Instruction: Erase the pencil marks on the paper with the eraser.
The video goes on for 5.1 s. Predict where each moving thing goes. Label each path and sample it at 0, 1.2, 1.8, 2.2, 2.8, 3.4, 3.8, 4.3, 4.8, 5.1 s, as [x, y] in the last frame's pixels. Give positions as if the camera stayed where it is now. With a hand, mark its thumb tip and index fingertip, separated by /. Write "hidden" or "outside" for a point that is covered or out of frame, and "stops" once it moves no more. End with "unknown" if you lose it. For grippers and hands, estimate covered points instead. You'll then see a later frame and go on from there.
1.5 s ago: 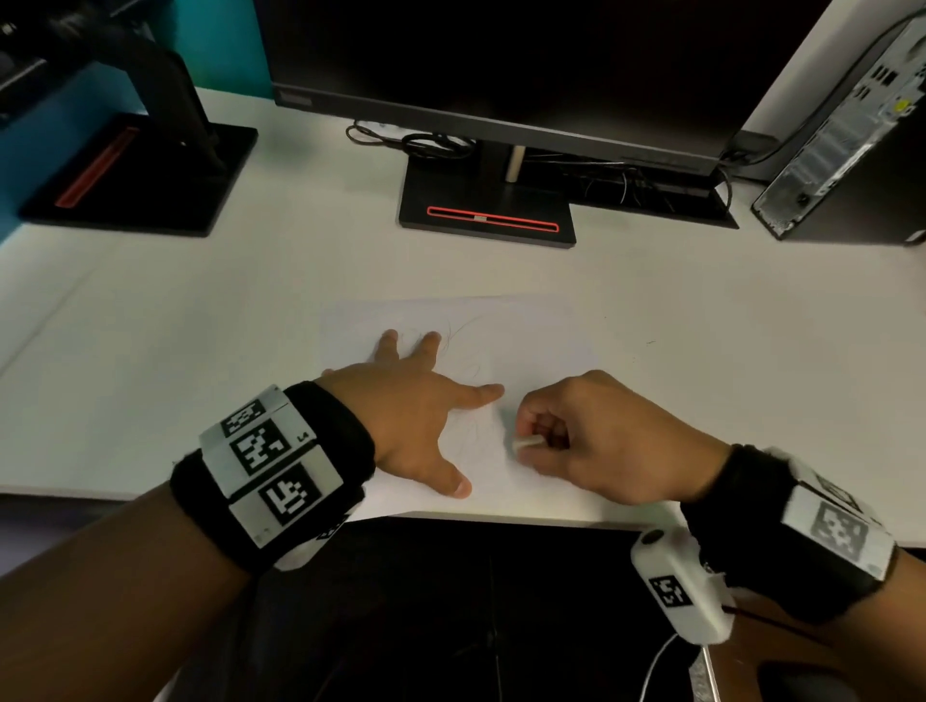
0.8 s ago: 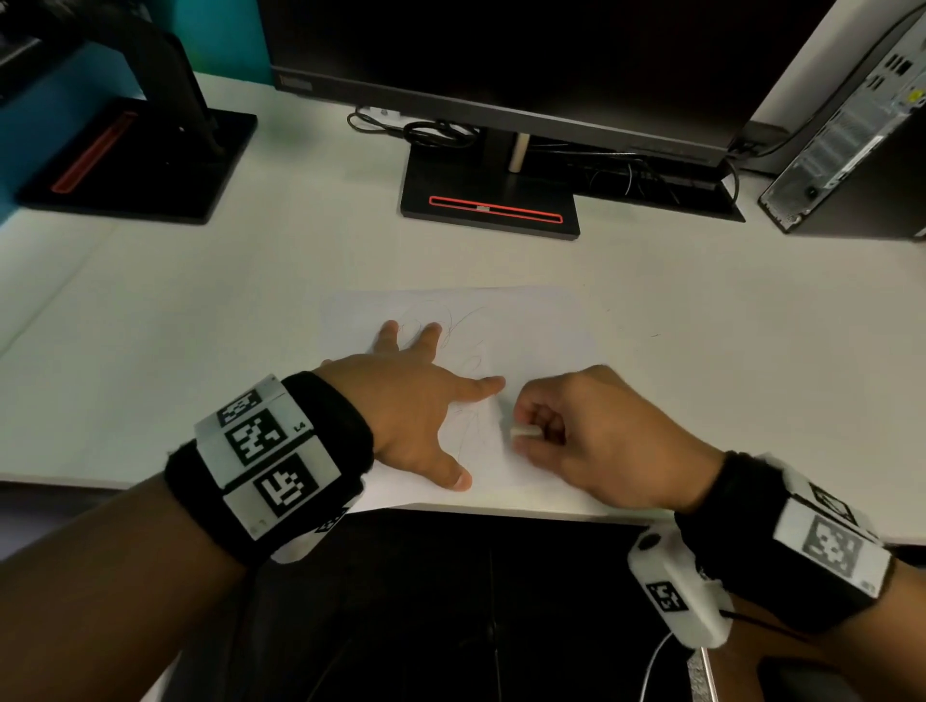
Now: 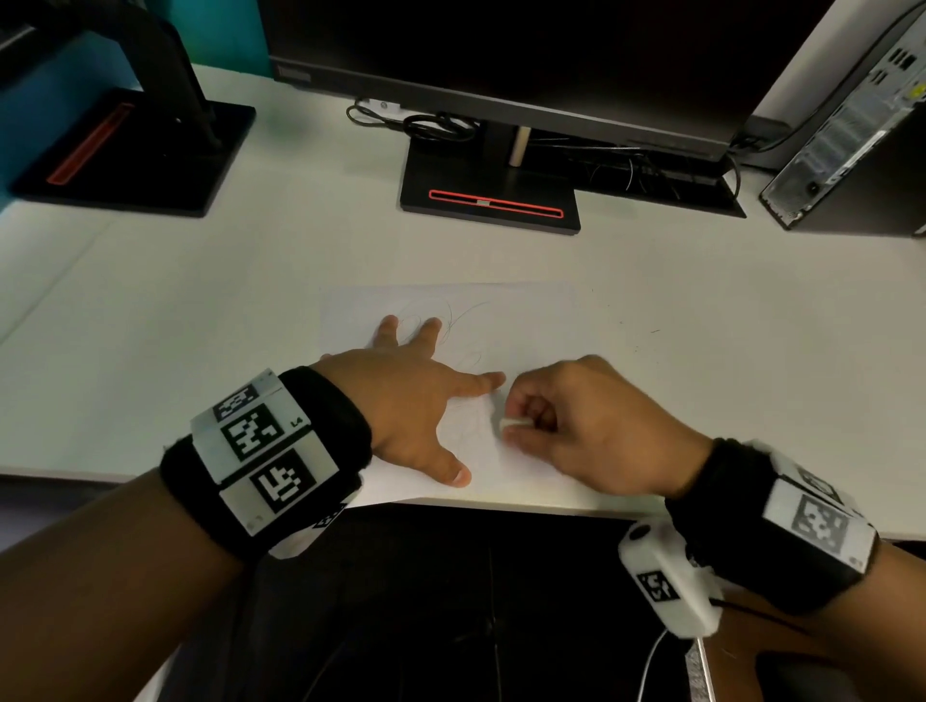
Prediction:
left hand: [465, 482]/[498, 373] [467, 483]/[497, 373] [464, 485]/[495, 376] [463, 487]/[491, 384] [463, 486]/[491, 378] [456, 489]/[459, 342] stops
right hand: [503, 429]/[515, 433] [494, 414]/[526, 420] [490, 408]/[520, 413] [476, 419]/[507, 423] [482, 401]/[513, 406] [488, 387]/[519, 393] [468, 416]/[502, 416] [476, 383]/[507, 386] [459, 406]/[492, 405] [471, 372]/[504, 374]

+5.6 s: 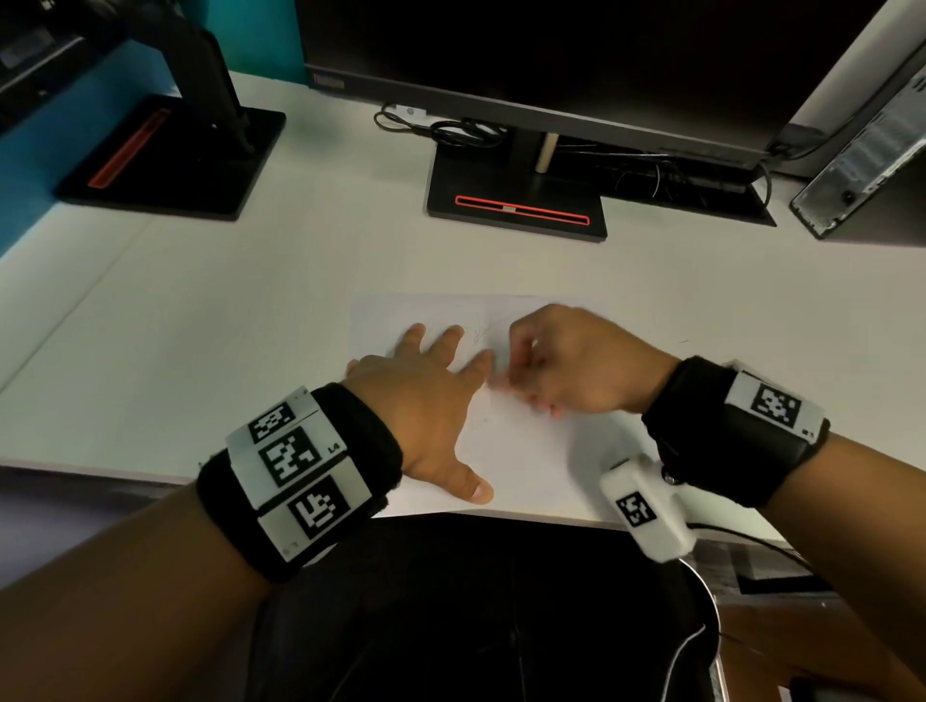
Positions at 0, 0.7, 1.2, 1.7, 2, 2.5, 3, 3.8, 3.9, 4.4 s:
left hand: [482, 498]/[486, 356] [484, 499]/[467, 343] [484, 499]/[466, 345] [482, 503]/[466, 345] [481, 501]/[467, 346] [484, 502]/[467, 345] [473, 415]/[457, 307] [475, 413]/[453, 319] stops
right hand: [496, 377]/[525, 382] [503, 356]/[529, 361] [487, 363]/[517, 364] [498, 340]/[526, 345] [489, 353]/[518, 357] [487, 366]/[518, 367] [518, 326]/[528, 337] [526, 294]/[536, 315] [502, 316]/[518, 333] [512, 293]/[523, 311]

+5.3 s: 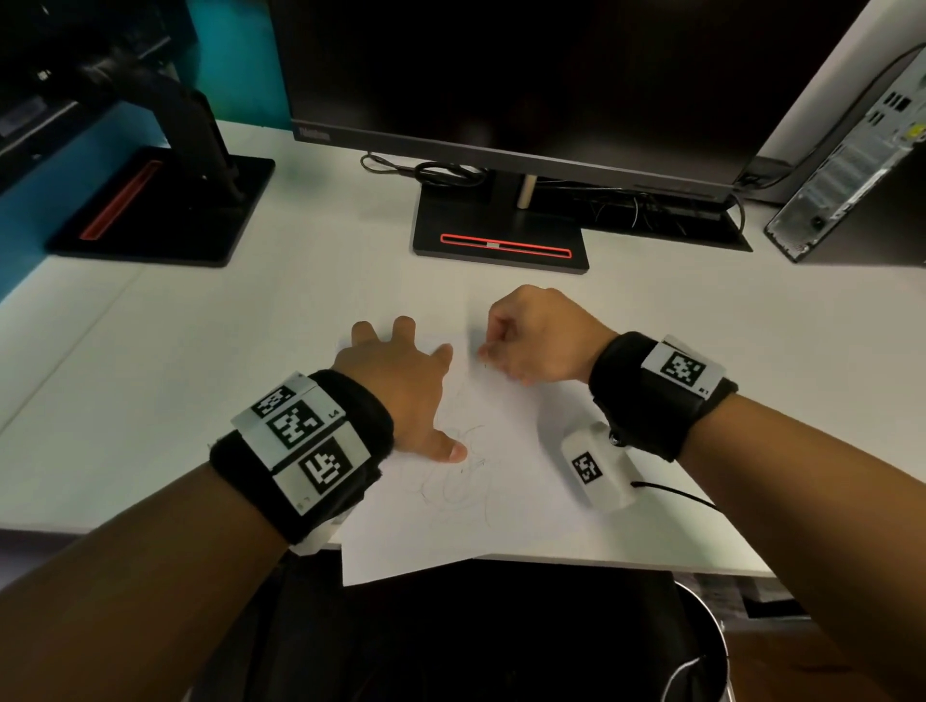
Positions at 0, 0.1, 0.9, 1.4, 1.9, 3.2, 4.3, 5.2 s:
small white eraser: hidden hidden [501, 376] [525, 376] [551, 376] [475, 458] [472, 384] [519, 478]
white paper sheet with pencil marks: [470, 443] [470, 443] [470, 443] [470, 443] [474, 442] [493, 448] [494, 451] [500, 425]
left hand: [465, 450]/[440, 353] [465, 451]/[440, 353] [463, 453]/[441, 352] [465, 453]/[443, 349] [439, 491]/[443, 357] [400, 551]/[433, 367] [405, 546]/[410, 358] [456, 545]/[501, 396]
right hand: [480, 347]/[495, 358] [470, 372]/[489, 381] [503, 377]/[523, 384] [505, 361]/[523, 369] [546, 382]/[552, 388] [471, 451]/[458, 461] [475, 369]/[446, 387] [518, 481]/[541, 486]

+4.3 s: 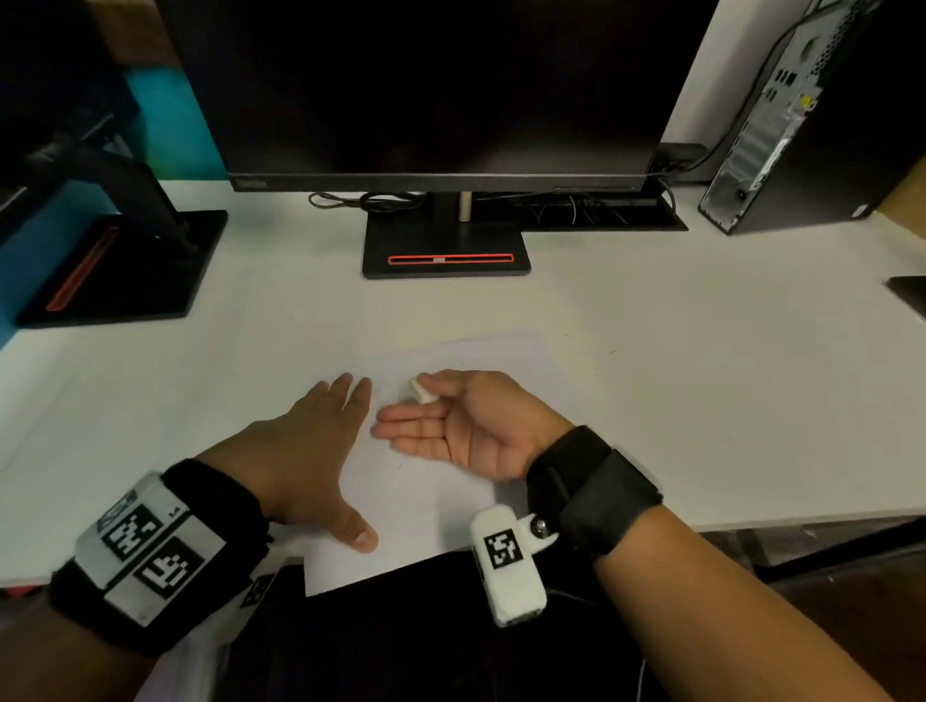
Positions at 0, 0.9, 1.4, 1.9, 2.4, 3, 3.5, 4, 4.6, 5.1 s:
small white eraser: [422, 391] [472, 471] [493, 453] [485, 495] [481, 449] [461, 494] [480, 437] [481, 412] [472, 418] [469, 419]
white paper sheet with pencil marks: [451, 450] [447, 425] stops
left hand: [373, 549]/[364, 376] [419, 541]/[451, 399] [422, 539]/[450, 398] [422, 538]/[450, 397] [423, 538]/[449, 397] [420, 540]/[450, 398] [425, 541]/[449, 398] [428, 539]/[451, 398] stops
right hand: [423, 377]/[400, 397] [472, 474]/[493, 475] [484, 463]/[508, 463] [477, 500]/[505, 497] [476, 459]/[501, 460] [455, 505]/[483, 500] [472, 451]/[499, 451] [473, 426]/[506, 426] [469, 428]/[498, 427] [463, 431]/[489, 432]

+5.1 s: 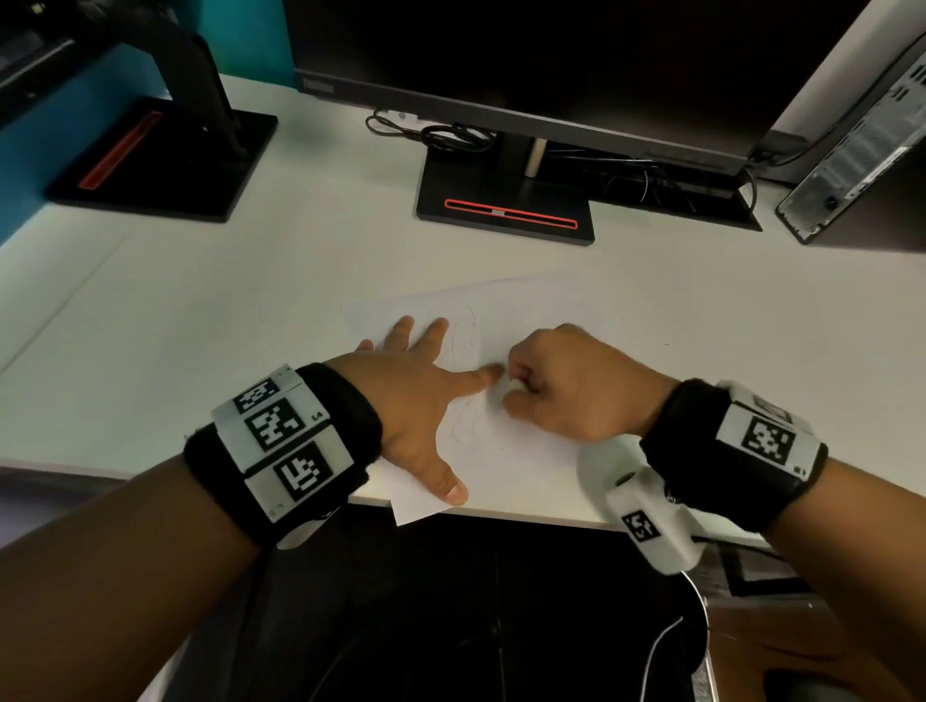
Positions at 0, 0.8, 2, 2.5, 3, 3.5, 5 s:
small white eraser: [517, 385] [491, 422] [504, 382] [537, 384] [543, 410] [526, 385] [487, 385]
left hand: [464, 501]/[498, 361] [464, 501]/[496, 366] [465, 500]/[495, 361] [465, 500]/[496, 358] [463, 503]/[496, 360] [463, 501]/[468, 348] [454, 493]/[463, 349]
right hand: [508, 397]/[536, 402] [482, 433]/[506, 437] [497, 388]/[527, 398] [528, 388]/[558, 400] [533, 418]/[566, 426] [514, 399]/[529, 417] [469, 397]/[513, 401]

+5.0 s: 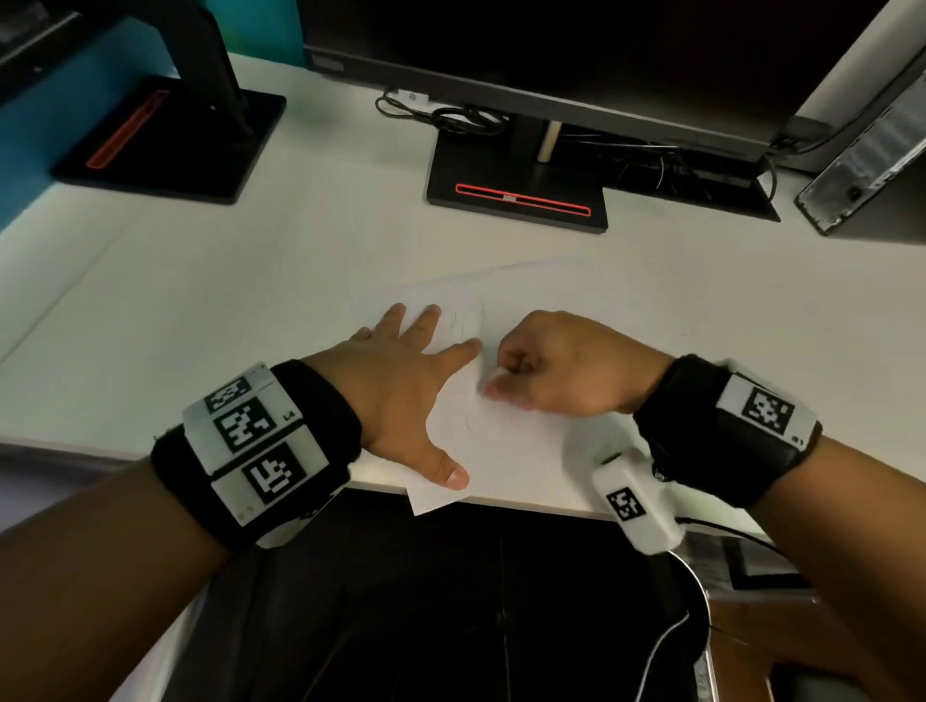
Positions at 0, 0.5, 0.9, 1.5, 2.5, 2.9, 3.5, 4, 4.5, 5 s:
small white eraser: [498, 373] [520, 334] [485, 397] [510, 358] [508, 387] [507, 371] [468, 396] [471, 389] [453, 410] [450, 401]
left hand: [462, 482]/[474, 337] [463, 482]/[476, 337] [463, 484]/[476, 339] [465, 482]/[476, 336] [465, 484]/[475, 337] [464, 482]/[475, 335] [465, 483]/[474, 341] [464, 483]/[475, 341] [462, 486]/[468, 336] [463, 484]/[447, 328]
right hand: [479, 385]/[523, 391] [504, 345]/[549, 352] [473, 412]/[512, 413] [494, 369]/[544, 371] [498, 397]/[544, 398] [498, 379]/[544, 383] [457, 404]/[485, 410] [461, 399]/[496, 405] [448, 418]/[491, 419] [443, 410]/[492, 411]

